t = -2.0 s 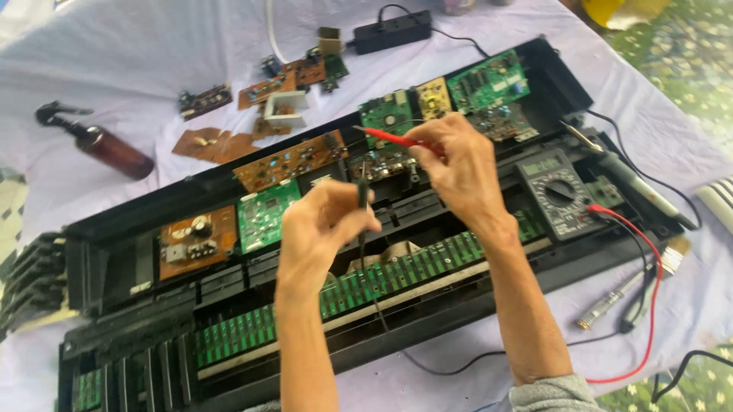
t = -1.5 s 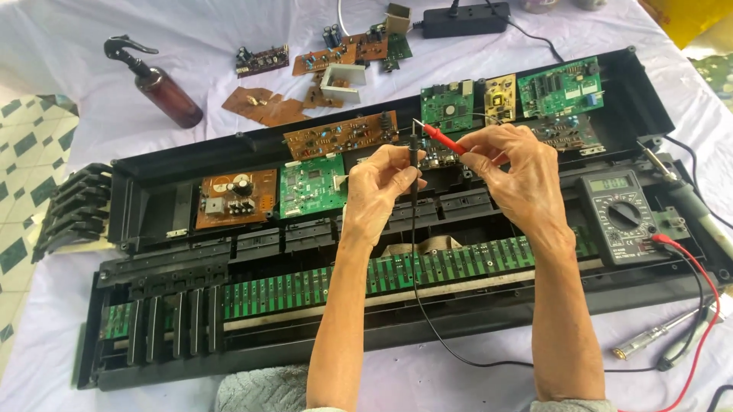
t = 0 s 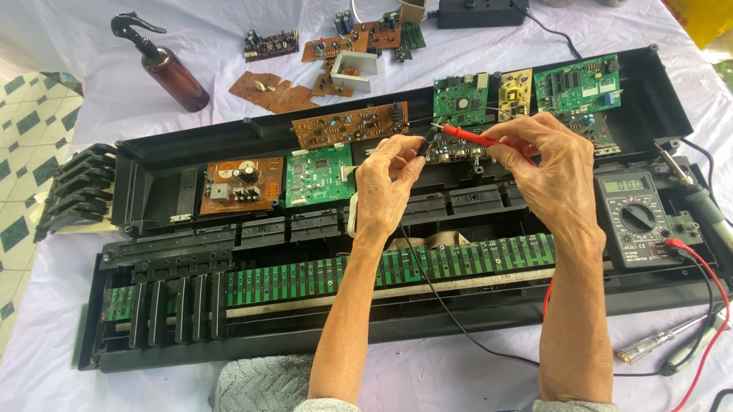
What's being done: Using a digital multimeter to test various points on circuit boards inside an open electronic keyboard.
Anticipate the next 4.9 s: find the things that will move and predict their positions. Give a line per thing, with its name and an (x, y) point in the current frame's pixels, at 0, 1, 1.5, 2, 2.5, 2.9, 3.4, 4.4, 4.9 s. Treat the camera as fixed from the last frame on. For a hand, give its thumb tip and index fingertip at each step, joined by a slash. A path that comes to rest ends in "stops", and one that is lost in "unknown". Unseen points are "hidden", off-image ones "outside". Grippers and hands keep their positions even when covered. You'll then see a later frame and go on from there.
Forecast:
black multimeter probe: (425, 145) (423, 149) (409, 149) (403, 147) (405, 156) (405, 156) (404, 157) (410, 155) (412, 159)
left hand: (422, 163)/(424, 142) (420, 164)/(419, 153) (397, 167)/(406, 149) (395, 158)/(398, 150) (398, 165)/(399, 160) (397, 164)/(398, 159) (397, 165)/(398, 161) (401, 164)/(403, 159) (402, 167)/(404, 162)
right hand: (485, 147)/(482, 134) (490, 144)/(489, 131) (498, 135)/(497, 130) (487, 137)/(483, 135) (485, 138)/(483, 137) (488, 139)/(484, 136) (486, 142)/(482, 136) (486, 139)/(483, 135) (482, 142)/(478, 139)

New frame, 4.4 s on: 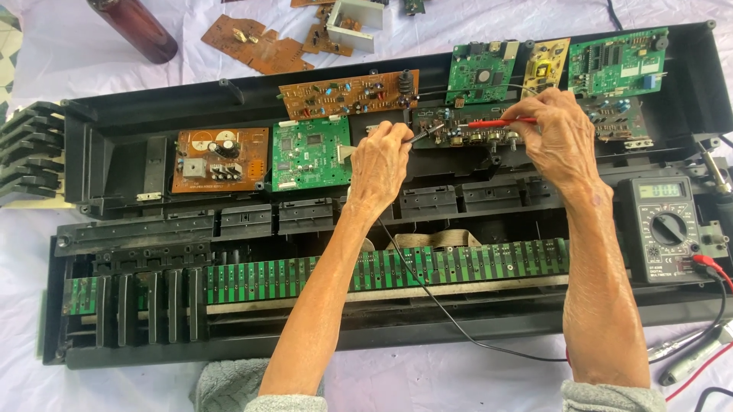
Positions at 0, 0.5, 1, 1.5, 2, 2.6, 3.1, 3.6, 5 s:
red multimeter probe: (490, 124) (483, 128) (481, 128) (485, 122) (486, 121) (503, 112) (505, 118) (504, 119) (491, 115)
right hand: (509, 124)/(506, 119) (503, 127)/(498, 123) (501, 126)/(495, 122) (506, 123)/(501, 117) (506, 125)/(500, 120) (523, 115)/(524, 107) (522, 118)/(520, 114) (524, 118)/(520, 114) (509, 117)/(506, 113)

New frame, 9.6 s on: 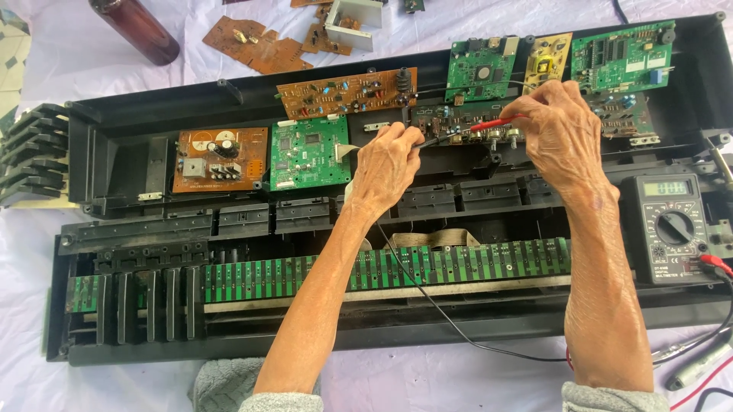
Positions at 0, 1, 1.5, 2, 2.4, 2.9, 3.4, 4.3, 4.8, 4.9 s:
red multimeter probe: (493, 124) (485, 123) (498, 116) (501, 123) (506, 112) (504, 113) (503, 113) (509, 114) (503, 119) (503, 119)
right hand: (511, 118)/(505, 118) (504, 122)/(498, 122) (520, 113)/(517, 106) (520, 119)/(516, 117) (526, 107)/(524, 102) (523, 106)/(519, 104) (522, 108)/(518, 106) (528, 112)/(522, 106) (522, 123)/(519, 122) (520, 122)/(519, 120)

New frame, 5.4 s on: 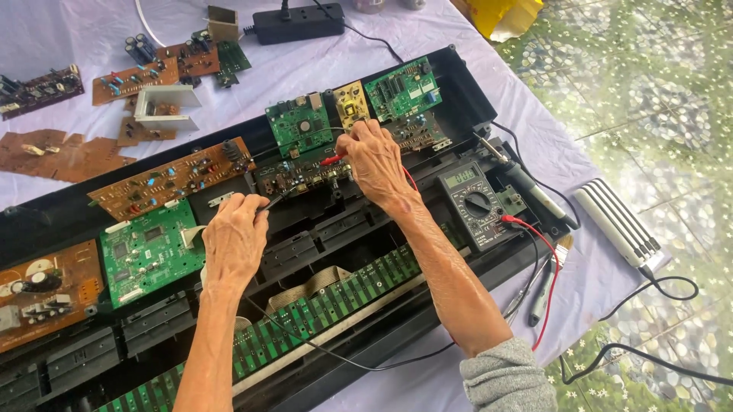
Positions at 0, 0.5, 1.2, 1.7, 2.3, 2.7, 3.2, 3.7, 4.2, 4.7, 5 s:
red multimeter probe: (332, 160) (330, 159) (338, 155) (341, 157) (340, 157) (333, 163) (330, 166) (315, 172) (307, 172) stops
right hand: (344, 154)/(343, 156) (341, 154)/(342, 154) (354, 150)/(355, 150) (355, 151)/(350, 152) (355, 149)/(349, 151) (348, 156)/(343, 155) (342, 157)/(337, 158) (327, 167)/(323, 166) (320, 165)/(315, 167) stops

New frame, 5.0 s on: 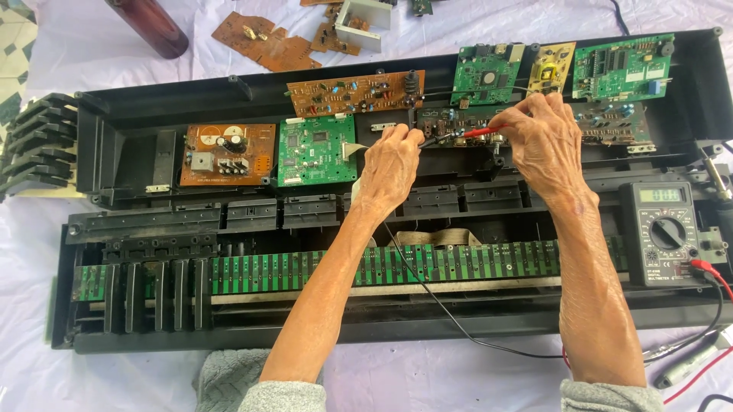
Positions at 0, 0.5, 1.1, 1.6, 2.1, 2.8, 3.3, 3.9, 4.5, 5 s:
red multimeter probe: (481, 132) (483, 130) (486, 128) (485, 125) (487, 125) (475, 125) (466, 125) (466, 125) (460, 127) (453, 131)
black multimeter probe: (428, 142) (428, 143) (428, 142) (427, 142) (427, 141) (421, 138) (414, 135) stops
left hand: (413, 153)/(419, 145) (413, 152)/(419, 145) (413, 151)/(418, 145) (412, 152)/(418, 145) (412, 148)/(416, 144) (408, 145)/(412, 141) (401, 149)/(405, 144) (400, 151)/(402, 144) stops
right hand: (500, 127)/(494, 128) (499, 126)/(494, 126) (505, 126)/(500, 124) (505, 124)/(498, 121) (509, 126)/(502, 117) (492, 124)/(491, 115) (486, 127)/(477, 122) (488, 126)/(476, 122) (484, 127)/(473, 123) (475, 132)/(464, 127)

